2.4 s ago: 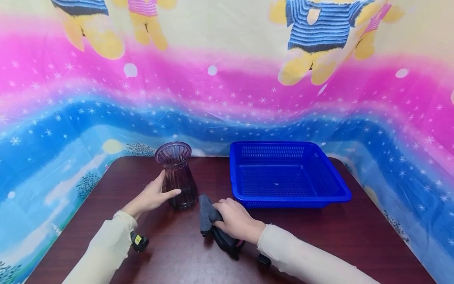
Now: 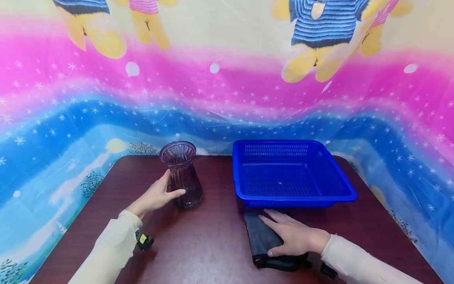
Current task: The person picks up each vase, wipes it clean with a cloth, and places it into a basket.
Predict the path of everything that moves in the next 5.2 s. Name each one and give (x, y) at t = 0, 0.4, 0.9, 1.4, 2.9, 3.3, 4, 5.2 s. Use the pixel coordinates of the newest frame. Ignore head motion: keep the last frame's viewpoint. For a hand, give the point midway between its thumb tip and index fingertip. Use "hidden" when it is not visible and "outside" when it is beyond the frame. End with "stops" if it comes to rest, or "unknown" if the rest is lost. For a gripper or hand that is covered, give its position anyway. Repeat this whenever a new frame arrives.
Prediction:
right hand: (264, 235) (264, 234) (264, 234) (267, 233) (293, 198) stops

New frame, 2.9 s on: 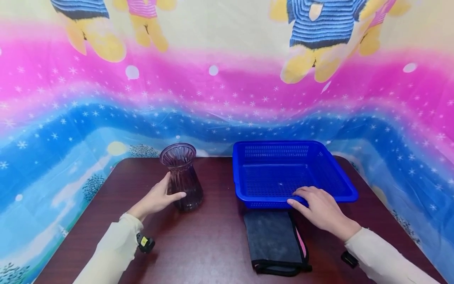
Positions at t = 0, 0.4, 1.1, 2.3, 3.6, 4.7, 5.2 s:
purple ribbed glass vase: (184, 177) (183, 178) (183, 178) (185, 178) (189, 166) (201, 150) (212, 144)
left hand: (181, 181) (181, 181) (184, 182) (188, 183) (193, 170) (205, 155) (215, 150)

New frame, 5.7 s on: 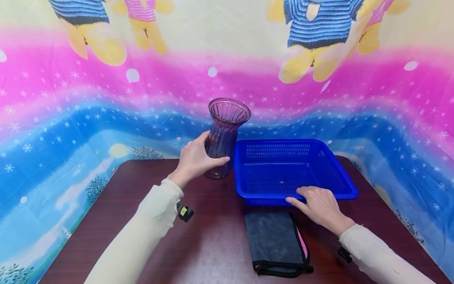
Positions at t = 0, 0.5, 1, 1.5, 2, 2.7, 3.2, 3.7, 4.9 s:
purple ribbed glass vase: (223, 140) (236, 138) (249, 137) (263, 137) (273, 142) (281, 151) (285, 158) (286, 161) (285, 169)
left hand: (224, 145) (236, 142) (247, 143) (259, 144) (270, 149) (276, 159) (278, 167) (278, 167) (280, 174)

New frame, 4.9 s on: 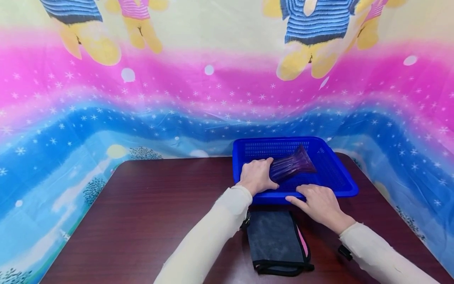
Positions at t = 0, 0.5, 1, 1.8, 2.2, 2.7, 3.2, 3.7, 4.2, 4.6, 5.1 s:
purple ribbed glass vase: (284, 167) (285, 171) (284, 173) (284, 176) (284, 177) (284, 177) (284, 177) (283, 176) stops

